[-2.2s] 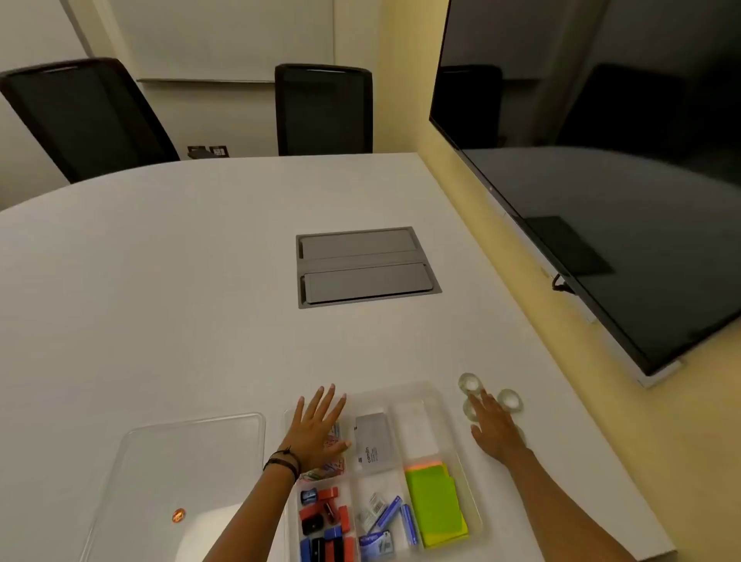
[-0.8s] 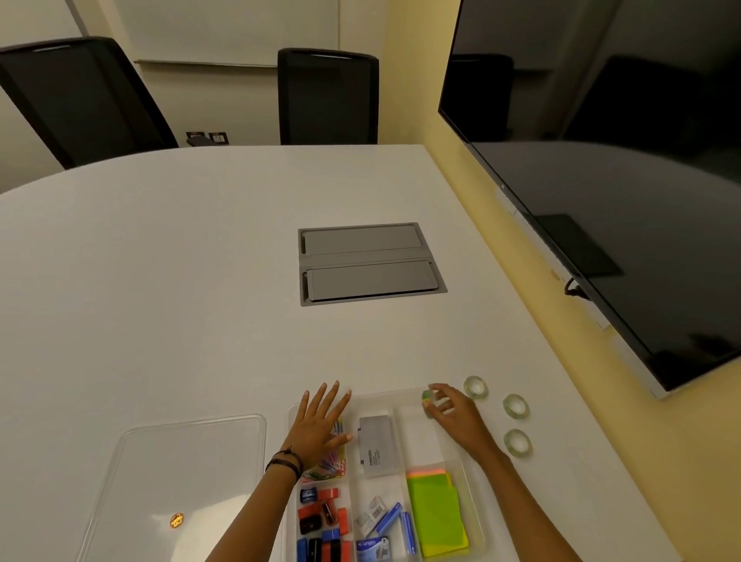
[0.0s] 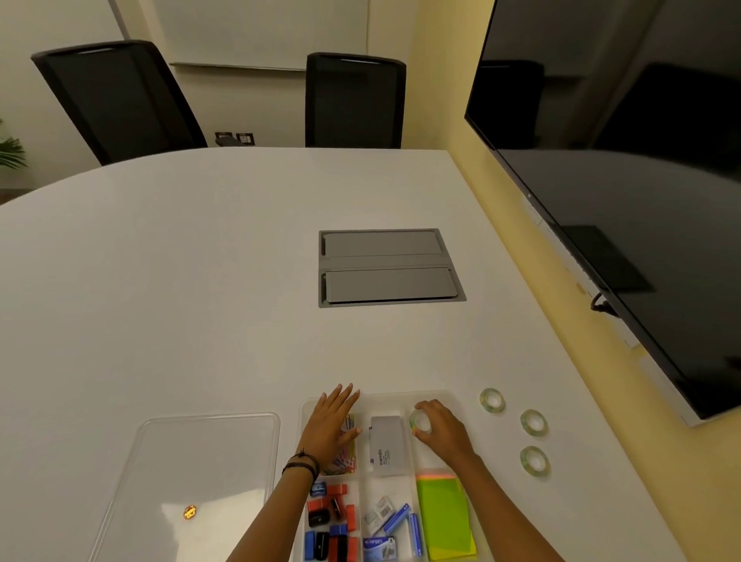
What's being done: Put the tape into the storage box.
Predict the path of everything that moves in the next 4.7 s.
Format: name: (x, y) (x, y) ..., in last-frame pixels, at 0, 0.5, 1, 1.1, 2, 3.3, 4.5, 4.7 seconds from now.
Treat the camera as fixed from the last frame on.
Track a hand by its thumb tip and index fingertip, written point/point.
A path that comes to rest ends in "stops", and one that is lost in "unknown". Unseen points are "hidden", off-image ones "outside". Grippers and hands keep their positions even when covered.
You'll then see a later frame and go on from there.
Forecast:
clear tape roll: (492, 400) (492, 400) (491, 397) (488, 404) (474, 398) (437, 423) stops
clear tape roll: (534, 460) (534, 460) (534, 460) (534, 460) (534, 460) (530, 454) (425, 457) (424, 450)
right hand: (414, 427)/(417, 403) (455, 392)/(448, 389) (483, 426)/(485, 410) (487, 427)/(484, 418) (462, 402)/(468, 387) (523, 454)/(531, 441) (415, 441)/(421, 436) (412, 445)/(423, 433)

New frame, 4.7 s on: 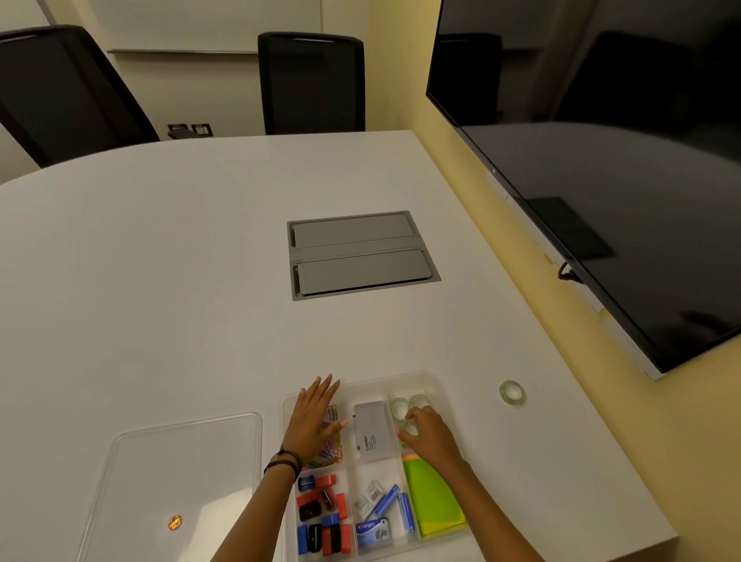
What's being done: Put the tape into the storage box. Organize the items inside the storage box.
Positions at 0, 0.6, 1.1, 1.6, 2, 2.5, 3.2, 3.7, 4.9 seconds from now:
clear tape roll: (512, 392) (512, 392) (505, 394) (487, 409) (481, 420) (426, 397) (417, 423) (421, 421) hidden
left hand: (346, 416)/(334, 377) (350, 416)/(334, 377) (350, 416)/(334, 377) (347, 418)/(335, 378) (345, 418)/(334, 378) (346, 417)/(334, 377) (345, 418)/(334, 377) (335, 406)/(318, 369) (292, 456)/(276, 403)
right hand: (397, 429)/(407, 415) (468, 383)/(458, 378) (496, 419)/(496, 405) (483, 425)/(482, 399) (478, 427)/(479, 411) (416, 404)/(421, 390) (417, 427)/(416, 412) (419, 418)/(410, 402) (408, 409)/(406, 384)

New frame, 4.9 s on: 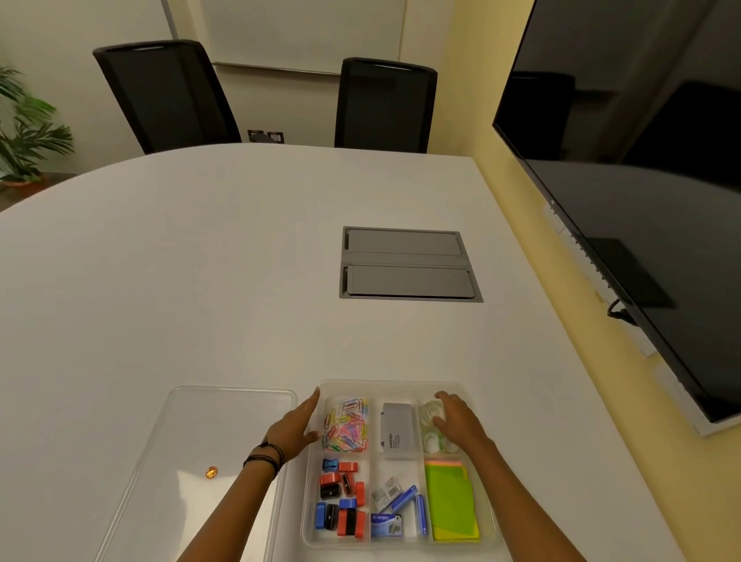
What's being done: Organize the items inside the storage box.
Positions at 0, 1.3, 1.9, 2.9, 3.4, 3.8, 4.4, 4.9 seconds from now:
right hand: (435, 415)/(435, 392) (429, 416)/(422, 400) (421, 413)/(426, 392) (436, 425)/(427, 426) (452, 434)/(444, 440) (431, 435)/(441, 432) (441, 424)/(437, 436) (447, 431)/(444, 431)

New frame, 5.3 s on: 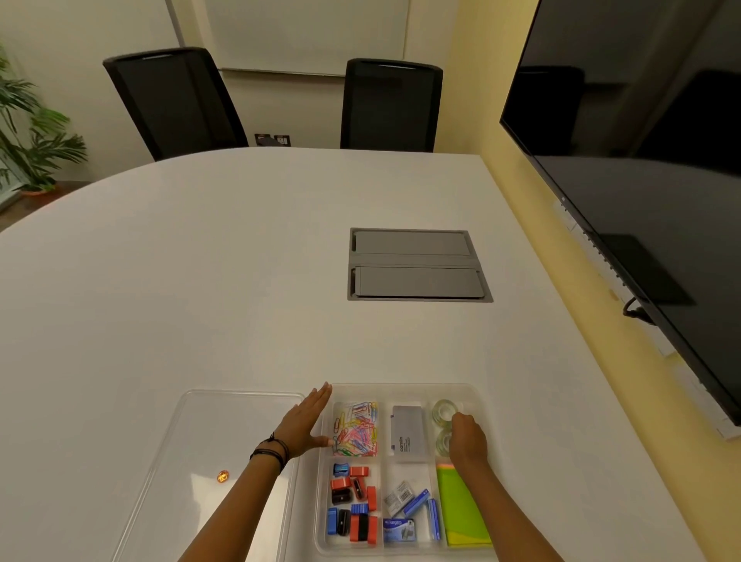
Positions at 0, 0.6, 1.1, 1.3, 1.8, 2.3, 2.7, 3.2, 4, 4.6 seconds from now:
right hand: (460, 431)/(456, 434) (458, 430)/(455, 433) (457, 435)/(454, 430) (462, 433)/(456, 438) (458, 435)/(459, 430) (436, 420)/(441, 394) (446, 419)/(434, 403) (445, 416)/(435, 402) (437, 420)/(440, 394) (459, 437)/(470, 406)

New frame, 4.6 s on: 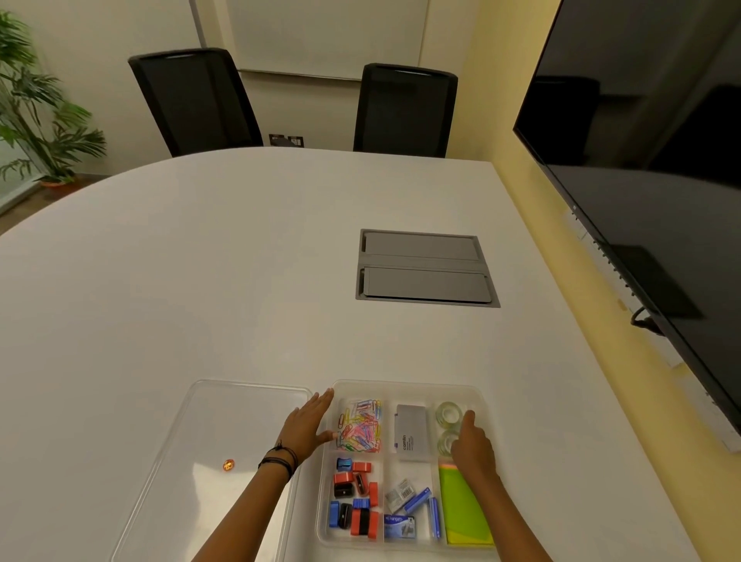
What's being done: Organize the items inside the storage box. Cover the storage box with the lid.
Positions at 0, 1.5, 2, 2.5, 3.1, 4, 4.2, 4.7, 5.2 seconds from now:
clear plastic lid with orange sticker: (228, 465) (230, 471) (228, 474) (225, 475) (193, 433) (335, 402) (369, 396) (420, 445) (412, 447)
left hand: (337, 430)/(329, 385) (158, 491)/(148, 473) (172, 475)/(148, 466) (148, 467)/(147, 461) (133, 403)/(139, 380) (320, 342)/(342, 326) (352, 331)/(367, 312) (335, 381)/(329, 359) (330, 406)/(329, 381)
right hand: (462, 439)/(474, 409) (287, 496)/(279, 478) (291, 498)/(281, 485) (270, 469)/(264, 456) (322, 362)/(306, 353) (436, 375)/(431, 377) (471, 363)/(463, 368) (509, 408)/(508, 406) (493, 429)/(497, 431)

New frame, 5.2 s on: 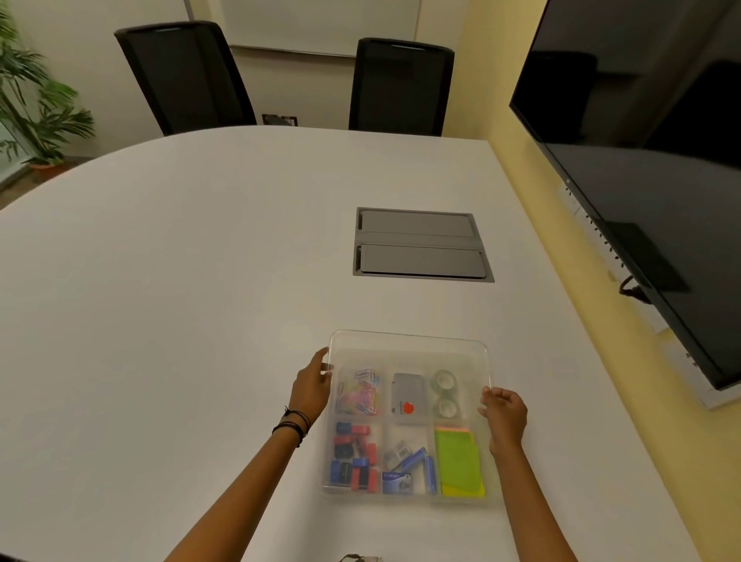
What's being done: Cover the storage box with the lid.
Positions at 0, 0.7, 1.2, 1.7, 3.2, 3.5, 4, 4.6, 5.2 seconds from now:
left hand: (329, 371)/(329, 349) (330, 391)/(325, 369) (328, 387)/(325, 362) (326, 385)/(324, 361) (327, 387)/(329, 364) (326, 386)/(328, 362) (332, 346)/(335, 354) (333, 343)/(338, 351) (389, 386)/(385, 359)
right hand: (485, 392)/(489, 393) (480, 397)/(484, 401) (478, 394)/(482, 399) (469, 393)/(475, 399) (465, 379)/(478, 400) (463, 379)/(476, 400) (466, 371)/(468, 386) (458, 350)/(459, 359) (459, 352)/(458, 354)

